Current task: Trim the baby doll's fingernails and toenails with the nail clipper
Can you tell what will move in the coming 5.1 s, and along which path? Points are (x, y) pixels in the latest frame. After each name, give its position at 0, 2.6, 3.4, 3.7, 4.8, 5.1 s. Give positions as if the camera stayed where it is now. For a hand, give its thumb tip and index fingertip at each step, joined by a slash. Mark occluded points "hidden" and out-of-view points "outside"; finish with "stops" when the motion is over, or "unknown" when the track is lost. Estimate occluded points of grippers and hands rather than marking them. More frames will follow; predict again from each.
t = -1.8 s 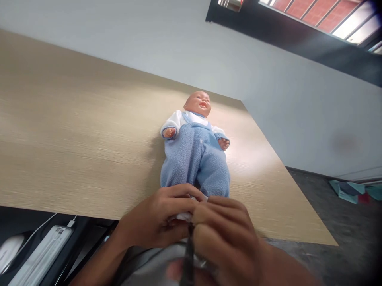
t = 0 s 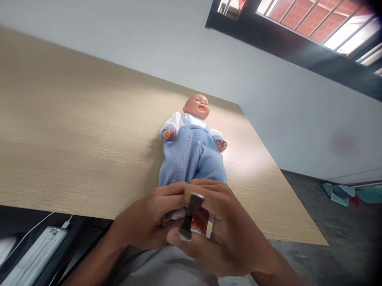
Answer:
metal nail clipper: (191, 216) (204, 234) (223, 213) (218, 214) (195, 246) (191, 244)
left hand: (191, 228)/(197, 226) (183, 213)/(183, 205) (184, 215)/(183, 210) (185, 214)/(183, 210) (188, 216)/(185, 210) (189, 218)/(185, 210)
right hand: (171, 237)/(193, 233) (195, 260)/(197, 231) (206, 215)/(206, 201) (208, 217)/(208, 197) (193, 256)/(188, 258) (195, 244)/(179, 229)

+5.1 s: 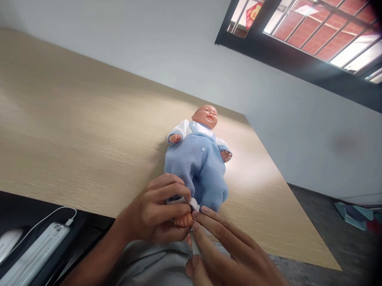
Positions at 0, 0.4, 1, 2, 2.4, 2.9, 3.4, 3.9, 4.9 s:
metal nail clipper: (196, 248) (193, 260) (220, 220) (219, 228) (229, 222) (228, 221) (229, 226) (220, 247) (209, 245)
left hand: (194, 222)/(191, 214) (195, 227)/(193, 215) (183, 209)/(193, 197) (162, 184)/(194, 172) (168, 194)/(188, 191) (185, 208)/(196, 205) (197, 216)/(205, 197) (200, 221)/(207, 204) (200, 220)/(208, 204)
right hand: (199, 249)/(185, 232) (202, 236)/(186, 241) (209, 232)/(221, 210) (213, 246)/(228, 217) (240, 245)/(233, 212) (242, 238)/(231, 211) (241, 245)/(227, 218) (211, 258)/(219, 239) (214, 246)/(204, 228)

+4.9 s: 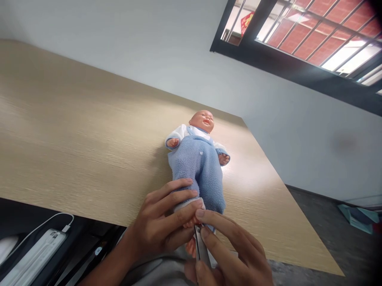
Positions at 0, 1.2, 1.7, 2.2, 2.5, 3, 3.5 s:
right hand: (206, 248)/(196, 231) (206, 249)/(198, 232) (212, 244)/(199, 242) (204, 245)/(204, 271) (207, 243)/(204, 269) (207, 249)/(198, 238) (197, 251)/(193, 238)

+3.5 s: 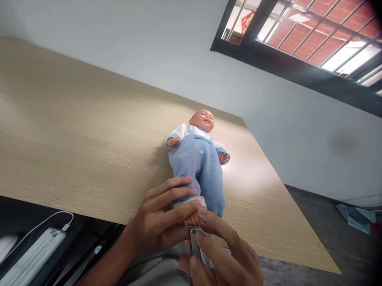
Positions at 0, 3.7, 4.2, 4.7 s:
metal nail clipper: (195, 247) hidden hidden (317, 267)
baby doll in blue overalls: (198, 165) (199, 169) (205, 169) (194, 172)
left hand: (195, 222)/(202, 204) (183, 240)/(193, 230) (178, 207)/(180, 194) (178, 149)/(181, 147)

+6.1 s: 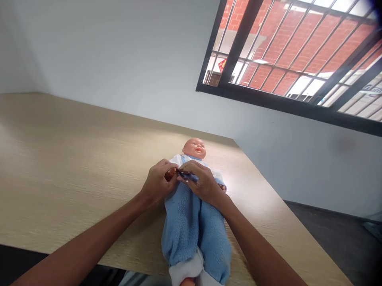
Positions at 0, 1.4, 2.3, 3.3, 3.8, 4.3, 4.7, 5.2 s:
metal nail clipper: (187, 174) (184, 172) (187, 167) (179, 178) (184, 172) (190, 166) (188, 168) (182, 177)
right hand: (181, 177)/(180, 174) (179, 176)/(178, 169) (180, 175)/(182, 167) (184, 177)/(176, 182) (180, 177)/(180, 171) (181, 172)/(188, 166) (181, 175)/(185, 166) (182, 179)/(177, 172)

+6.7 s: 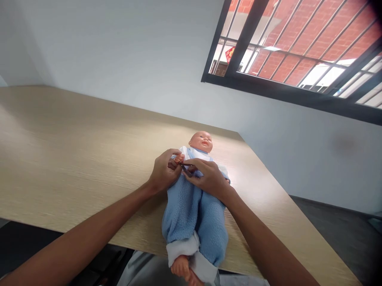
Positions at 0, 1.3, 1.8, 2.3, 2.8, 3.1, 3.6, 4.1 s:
metal nail clipper: (188, 168) (187, 167) (251, 164) (252, 177) (253, 182) (240, 191) (233, 189) (242, 186)
left hand: (183, 163)/(182, 156) (184, 163)/(180, 157) (177, 169)/(177, 170) (221, 188)/(226, 191) (229, 189)/(227, 188) (232, 182)/(228, 181) stops
right hand: (186, 171)/(182, 164) (186, 170)/(180, 171) (243, 166)/(248, 163) (246, 177)/(249, 175) (247, 184)/(250, 183) (229, 196)/(239, 188) (224, 193)/(231, 191) (230, 187)/(235, 182)

